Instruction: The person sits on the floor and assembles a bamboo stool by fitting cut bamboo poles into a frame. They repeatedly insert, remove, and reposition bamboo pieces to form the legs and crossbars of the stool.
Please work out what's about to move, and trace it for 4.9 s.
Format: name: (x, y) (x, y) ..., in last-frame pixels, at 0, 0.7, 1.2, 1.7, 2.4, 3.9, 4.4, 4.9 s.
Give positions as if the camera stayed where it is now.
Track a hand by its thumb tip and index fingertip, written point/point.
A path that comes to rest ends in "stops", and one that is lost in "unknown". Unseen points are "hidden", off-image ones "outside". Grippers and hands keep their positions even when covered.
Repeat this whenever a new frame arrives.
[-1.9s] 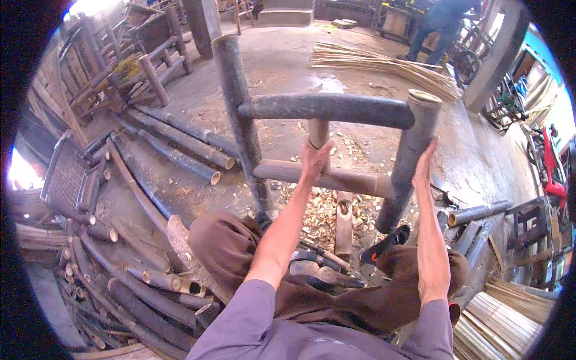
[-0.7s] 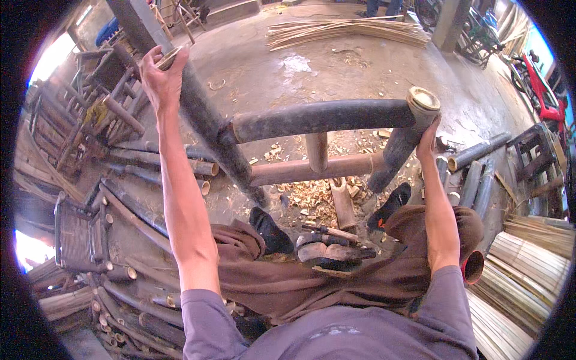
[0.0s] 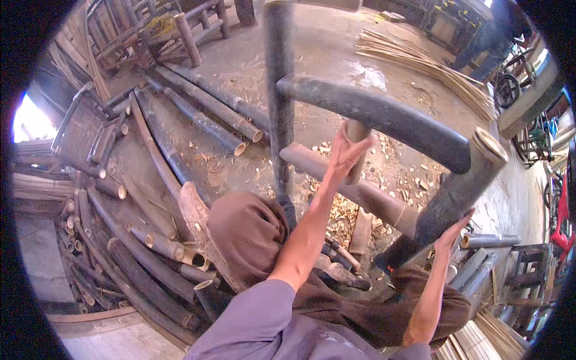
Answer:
dark bamboo stool frame with crossbars: (357, 144) (312, 149) (313, 145) (351, 150) (381, 176) (374, 147) (379, 157) (383, 177)
left hand: (375, 138)/(358, 124) (331, 147)/(315, 127) (332, 142)/(315, 124) (369, 149)/(350, 132) (275, 13)/outside (339, 21)/(332, 25) (321, 5)/(315, 9) (284, 30)/(275, 25)
right hand: (474, 210)/(459, 196) (419, 216)/(429, 205) (424, 217)/(426, 207) (466, 179)/(452, 174) (471, 143)/(471, 145) (450, 131)/(451, 135) (473, 143)/(471, 142) (483, 210)/(474, 196)

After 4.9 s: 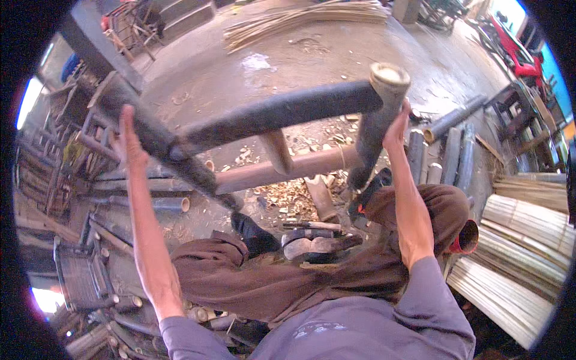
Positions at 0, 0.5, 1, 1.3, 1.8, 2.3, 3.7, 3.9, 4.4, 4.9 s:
dark bamboo stool frame with crossbars: (275, 148) (294, 133) (287, 139) (288, 142) (292, 140) (293, 137) (277, 149) (279, 150) (276, 148) (283, 147)
crooked wooden club mallet: (320, 245) (320, 245) (320, 245) (312, 247) (308, 229) (469, 106) (440, 97) (446, 85) (390, 105) (329, 141)
left hand: (127, 107)/(124, 104) (155, 105)/(141, 104) (147, 113)/(131, 111) (152, 119)/(133, 115) (138, 110)/(124, 105) (138, 96)/(126, 92) (151, 111)/(132, 109) (151, 104)/(135, 102) (165, 119)/(145, 119) (164, 135)/(145, 129)
right hand: (411, 100)/(397, 93) (404, 99)/(389, 95) (311, 221)/(314, 214) (323, 255)/(322, 235) (330, 244)/(339, 230) (458, 100)/(466, 103) (436, 123)/(449, 112) (439, 114)/(461, 105) (389, 147)/(409, 110) (340, 189)/(347, 140)

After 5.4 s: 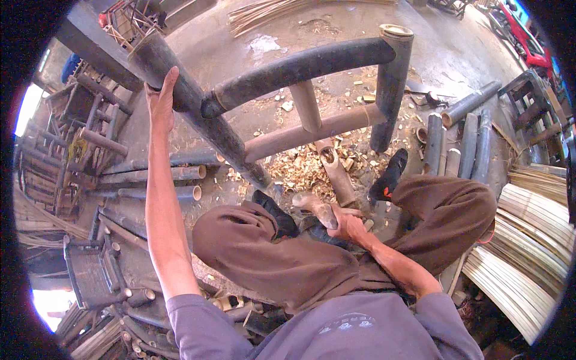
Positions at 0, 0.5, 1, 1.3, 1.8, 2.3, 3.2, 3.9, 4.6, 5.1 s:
dark bamboo stool frame with crossbars: (305, 104) (300, 143) (332, 179) (322, 200) (293, 132) (263, 126) (266, 134) (253, 146) (257, 126) (257, 134)
crooked wooden club mallet: (317, 209) (320, 227) (320, 227) (320, 227) (320, 227) (320, 227) (320, 227) (320, 227) (330, 225) (357, 123)
left hand: (176, 69)/(162, 68) (165, 178)/(141, 173) (240, 262)/(217, 252) (252, 255)/(270, 231) (177, 196)/(199, 145) (147, 292)/(126, 135) (182, 122)/(167, 121) (297, 77)/(276, 61) (294, 46)/(280, 35) (290, 54)/(280, 47)
right hand: (329, 232)/(334, 205) (339, 171)/(353, 150) (324, 189)/(333, 163) (316, 212)/(321, 185) (288, 184)/(294, 154) (254, 64)/(270, 31) (293, 110)/(318, 86) (310, 138)/(322, 115) (340, 242)/(348, 225) (352, 161)/(363, 146)

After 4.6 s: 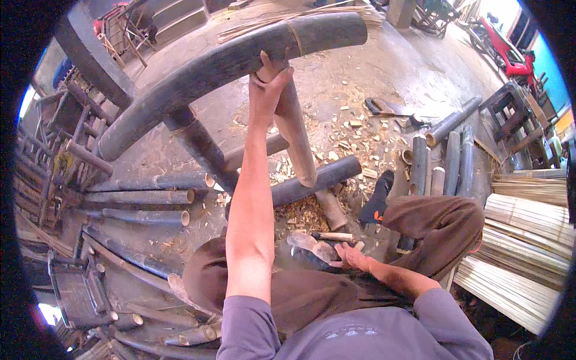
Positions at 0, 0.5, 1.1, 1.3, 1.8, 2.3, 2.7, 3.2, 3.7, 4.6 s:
crooked wooden club mallet: (319, 248) (344, 147) (344, 98) (340, 121) (338, 111) (360, 92) (315, 118) (176, 171) (176, 164) (417, 103)
left hand: (292, 72)/(277, 60) (288, 80)/(277, 72) (297, 90)/(285, 79) (299, 81)/(287, 72) (299, 85)/(286, 75) (302, 86)/(295, 75) (309, 79)/(283, 57) (310, 82)/(285, 64) (317, 88)/(291, 68) (305, 79)/(285, 64)
right hand: (332, 264)/(338, 247) (345, 184)/(354, 169) (339, 86)/(336, 91) (340, 121)/(338, 126) (344, 104)/(342, 110) (358, 79)/(358, 84) (312, 215)/(309, 169) (150, 184)/(158, 191) (142, 173)/(151, 180) (382, 149)/(382, 143)

